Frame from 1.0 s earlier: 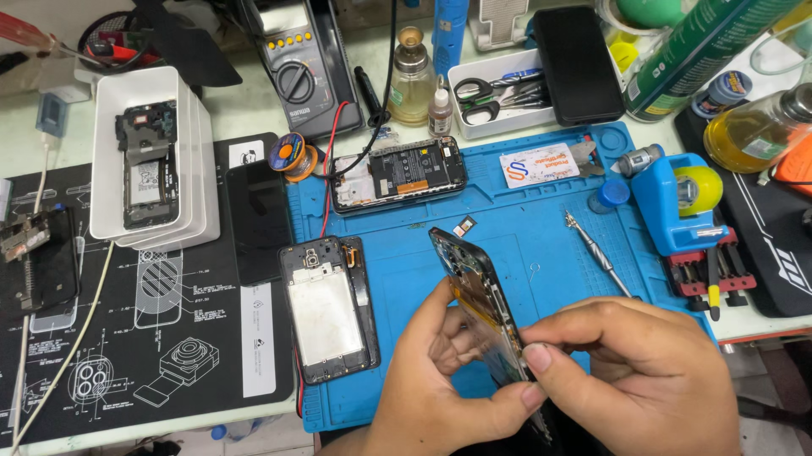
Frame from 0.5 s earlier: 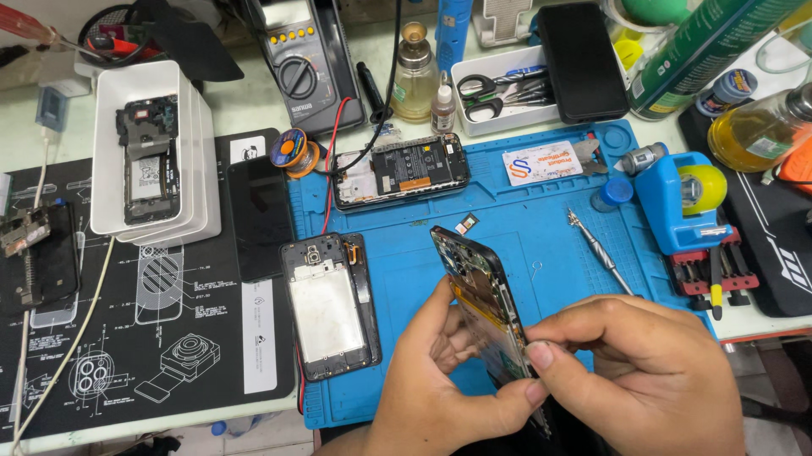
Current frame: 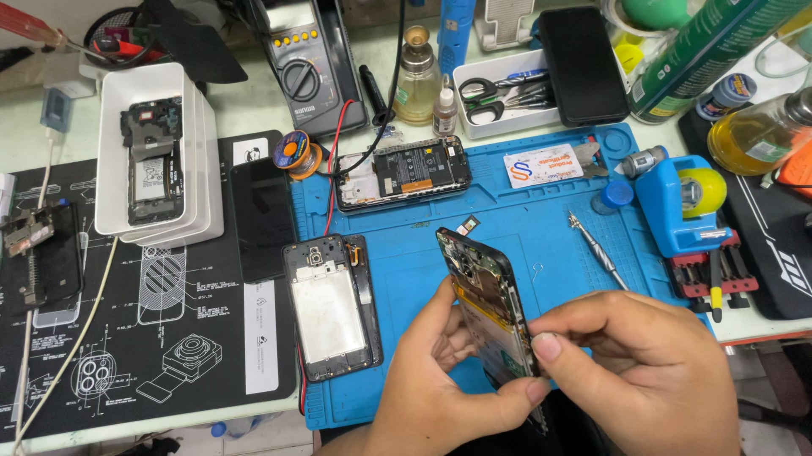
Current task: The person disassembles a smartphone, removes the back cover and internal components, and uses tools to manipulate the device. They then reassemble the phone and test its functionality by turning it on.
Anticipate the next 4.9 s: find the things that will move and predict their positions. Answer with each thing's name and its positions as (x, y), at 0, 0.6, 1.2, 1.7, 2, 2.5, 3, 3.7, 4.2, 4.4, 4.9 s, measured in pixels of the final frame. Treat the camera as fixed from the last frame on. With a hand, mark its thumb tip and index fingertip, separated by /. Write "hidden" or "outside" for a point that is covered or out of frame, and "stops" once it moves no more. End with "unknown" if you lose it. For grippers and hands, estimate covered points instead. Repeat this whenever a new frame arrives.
black Oppo smartphone with exposed battery: (492, 322) (493, 323) (485, 296) (486, 300) (477, 296) (476, 299) (478, 301) (499, 288) (491, 280) stops
left hand: (538, 397)/(492, 269) (536, 404)/(495, 277) (483, 321)/(473, 259) (470, 344)/(469, 275) (466, 340)/(462, 272) (455, 337)/(452, 271) (458, 346)/(466, 284) (480, 330)/(468, 279) (477, 330)/(474, 280) (490, 346)/(475, 284) (489, 339)/(472, 274)
right hand: (546, 348)/(543, 336) (543, 345)/(543, 336) (528, 336)/(528, 265) (507, 331)/(516, 261) (490, 338)/(518, 269) (500, 335)/(520, 277) (517, 321)/(503, 286) (542, 303)/(486, 288) (506, 312)/(492, 277) (562, 271)/(494, 271) (577, 273)/(497, 271)

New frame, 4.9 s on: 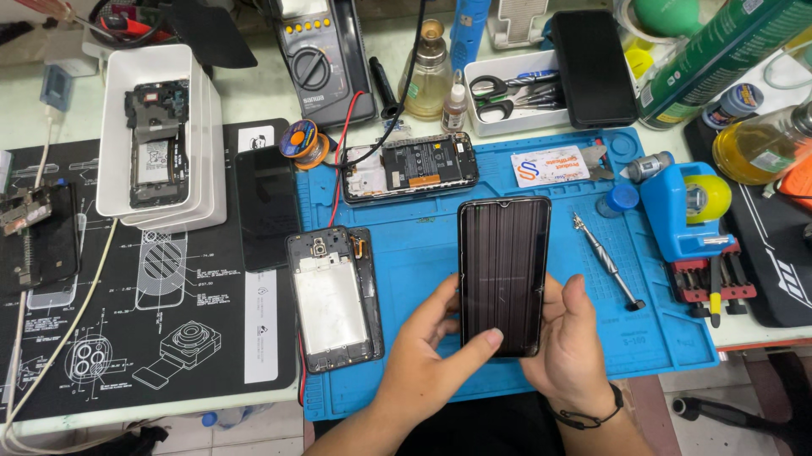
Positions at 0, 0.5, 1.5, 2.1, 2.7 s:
left hand: (496, 338)/(480, 272) (488, 305)/(467, 284) (499, 376)/(464, 260) (498, 363)/(466, 261) (481, 375)/(465, 264)
right hand: (584, 276)/(503, 270) (567, 289)/(494, 273) (588, 280)/(504, 270) (582, 283)/(499, 270) (588, 285)/(501, 273)

